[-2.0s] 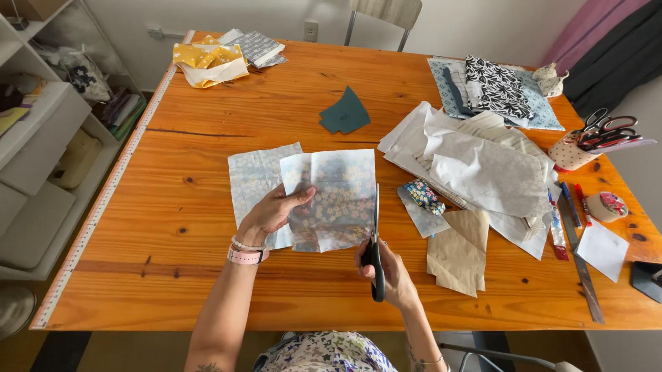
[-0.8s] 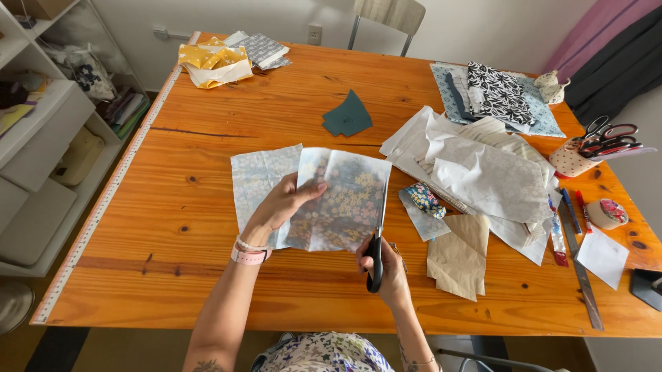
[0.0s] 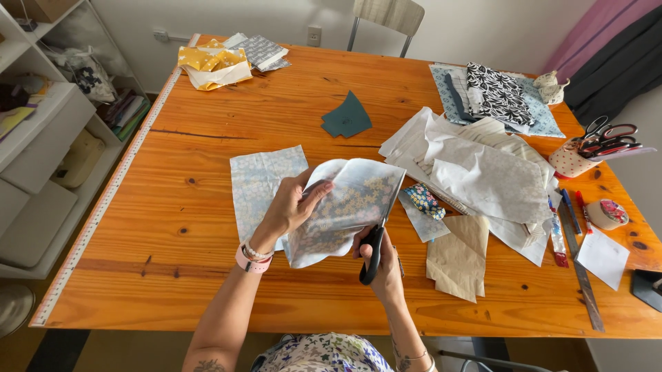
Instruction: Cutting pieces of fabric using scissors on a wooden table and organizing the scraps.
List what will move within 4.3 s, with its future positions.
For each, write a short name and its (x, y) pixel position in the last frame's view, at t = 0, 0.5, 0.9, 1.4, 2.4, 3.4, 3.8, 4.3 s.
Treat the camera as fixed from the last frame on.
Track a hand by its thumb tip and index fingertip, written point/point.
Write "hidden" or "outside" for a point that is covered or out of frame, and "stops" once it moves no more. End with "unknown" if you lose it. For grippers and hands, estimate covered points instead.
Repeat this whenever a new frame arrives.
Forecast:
black-handled scissors: (379, 234) (378, 252) (381, 250) (382, 250) (381, 246) (372, 235) (382, 243) (386, 246)
pale floral fabric piece: (344, 208) (323, 208) (325, 206) (325, 208) (329, 206) (342, 208) (327, 205) (324, 204)
left hand: (332, 187)/(330, 190) (331, 172)/(320, 173) (334, 169)/(324, 172) (335, 170)/(329, 172) (332, 177)/(331, 174) (332, 180)/(327, 186) (334, 180)/(328, 188) (340, 179)/(337, 163)
right hand: (361, 244)/(358, 239) (374, 279)/(369, 266) (382, 279)/(373, 267) (382, 280)/(372, 266) (383, 279)/(371, 267) (354, 247)/(354, 244) (374, 267)/(364, 254) (381, 276)/(378, 261)

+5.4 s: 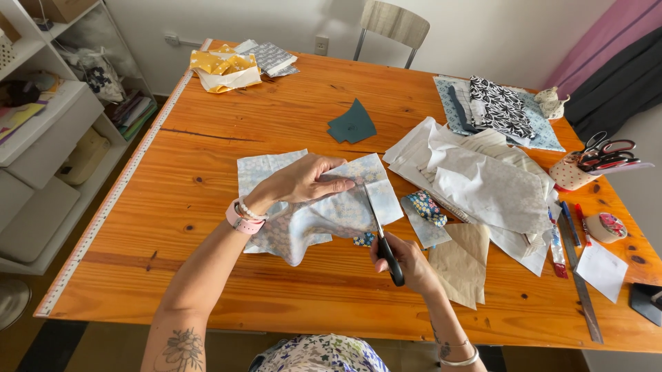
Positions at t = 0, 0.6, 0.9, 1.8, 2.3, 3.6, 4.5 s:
black-handled scissors: (383, 241) (382, 235) (382, 235) (378, 220) (386, 220) (410, 209) (371, 236)
pale floral fabric piece: (327, 207) (328, 212) (330, 217) (312, 182) (349, 187) (336, 190) (337, 179)
left hand: (347, 185)/(340, 189) (355, 194)/(345, 200) (360, 202)/(344, 206) (346, 259)/(357, 220) (330, 201)/(334, 187) (353, 197)/(334, 172) (363, 181)/(326, 165)
right hand: (370, 269)/(371, 256) (369, 264)/(369, 252) (370, 260)/(369, 247) (360, 236)/(361, 230) (368, 229)/(362, 224) (369, 213)/(388, 213) (360, 255)/(352, 240)

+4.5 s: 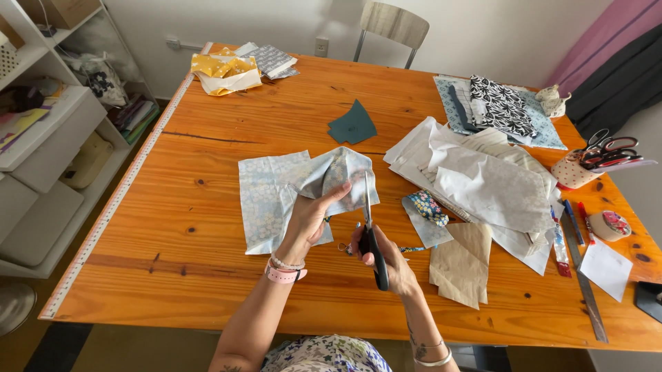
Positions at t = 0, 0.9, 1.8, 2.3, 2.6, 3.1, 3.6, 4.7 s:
black-handled scissors: (370, 236) (368, 233) (376, 220) (377, 221) (379, 226) (359, 227) (357, 233) (340, 271)
pale floral fabric piece: (336, 179) (334, 179) (345, 197) (347, 199) (296, 180) (225, 189) (184, 183) (184, 183)
pale floral fabric piece: (274, 203) (274, 203) (274, 203) (274, 203) (274, 203) (274, 203) (309, 199) (294, 154)
left hand: (361, 181)/(324, 165) (350, 197)/(323, 179) (351, 205)/(350, 205) (349, 204)/(349, 209) (292, 183)/(286, 191) (248, 215)/(240, 202) (281, 195)/(266, 177) (280, 176)/(290, 171)
right hand: (359, 255)/(351, 240) (357, 259)/(351, 243) (360, 226)/(361, 206) (362, 226)/(361, 227) (359, 231)/(365, 238) (339, 242)/(353, 233) (358, 251)/(354, 230) (353, 290)/(332, 290)

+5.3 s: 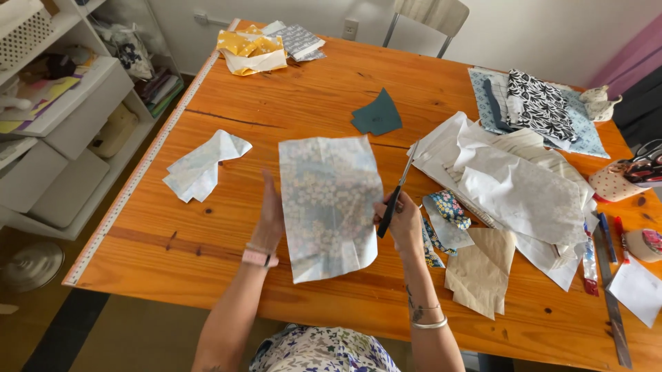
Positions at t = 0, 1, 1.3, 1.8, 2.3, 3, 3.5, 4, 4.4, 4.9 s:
black-handled scissors: (396, 194) (400, 231) (378, 270) (375, 253) (373, 254) (373, 246) stops
pale floral fabric piece: (330, 207) (341, 194) (335, 189) (330, 185) (333, 184) (338, 187) (344, 192) (340, 185) (343, 200) (341, 199)
left hand: (290, 179)/(326, 193) (357, 203)/(331, 200) (352, 200)/(345, 209) (349, 197)/(324, 211) (353, 197)/(339, 209) (360, 206)/(358, 199) (365, 218)/(365, 219) (331, 186)/(325, 174) (346, 201)/(347, 193) (349, 211)/(350, 207)
right hand: (372, 205)/(382, 203) (384, 237)/(378, 235) (380, 285)/(362, 287) (372, 268)/(364, 269) (364, 269)/(366, 273) (364, 263)/(359, 263) (369, 255)/(358, 249) (361, 261)/(357, 255) (366, 261)/(357, 225) (360, 262)/(354, 230)

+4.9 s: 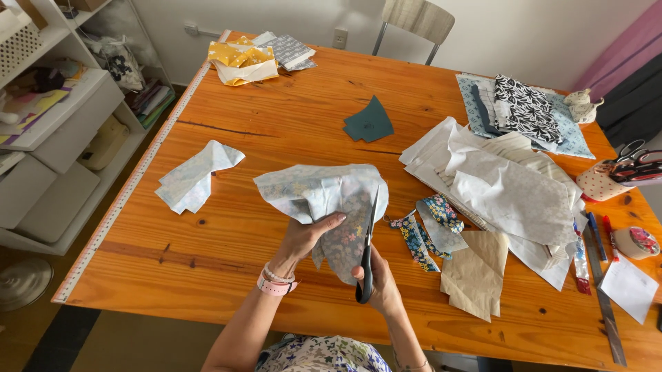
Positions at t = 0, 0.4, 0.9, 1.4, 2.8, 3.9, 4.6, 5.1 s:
black-handled scissors: (367, 249) (369, 247) (371, 248) (371, 247) (384, 230) (374, 241) (382, 246) (377, 245)
pale floral fabric piece: (333, 209) (330, 209) (332, 209) (333, 209) (335, 213) (348, 169) (363, 168) (360, 165)
left hand: (343, 218)/(344, 214) (339, 228)/(344, 222) (338, 241)/(342, 224) (341, 243)/(346, 214) (338, 253)/(343, 229) (332, 171)/(345, 160) (348, 184)/(352, 180) (346, 180)/(350, 177)
right hand: (356, 269)/(348, 236) (358, 268)/(348, 241) (361, 269)/(350, 239) (356, 266)/(349, 247) (366, 249)/(375, 214) (355, 254)/(360, 254) (377, 265)/(361, 252) (367, 265)/(359, 257)

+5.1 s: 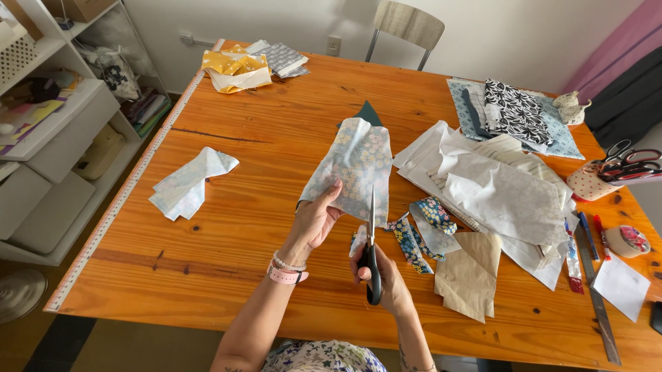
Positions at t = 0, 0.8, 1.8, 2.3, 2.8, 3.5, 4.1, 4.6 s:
black-handled scissors: (371, 250) (373, 247) (370, 247) (372, 239) (379, 238) (382, 233) (386, 232) (386, 248)
pale floral fabric piece: (354, 172) (356, 180) (343, 185) (353, 190) (353, 199) (347, 205) (340, 206) (332, 195)
left hand: (340, 186)/(344, 183) (346, 195)/(349, 201) (341, 194)/(341, 187) (340, 203)/(342, 195) (340, 214)/(350, 205) (335, 224)/(340, 210) (331, 229)/(337, 210) (303, 192)/(308, 181)
right hand: (361, 270)/(354, 263) (361, 263)/(357, 259) (359, 262)/(350, 261) (358, 252)/(352, 254) (369, 250)/(356, 237) (366, 244)/(358, 247) (371, 245)/(363, 245) (374, 270)/(368, 262)

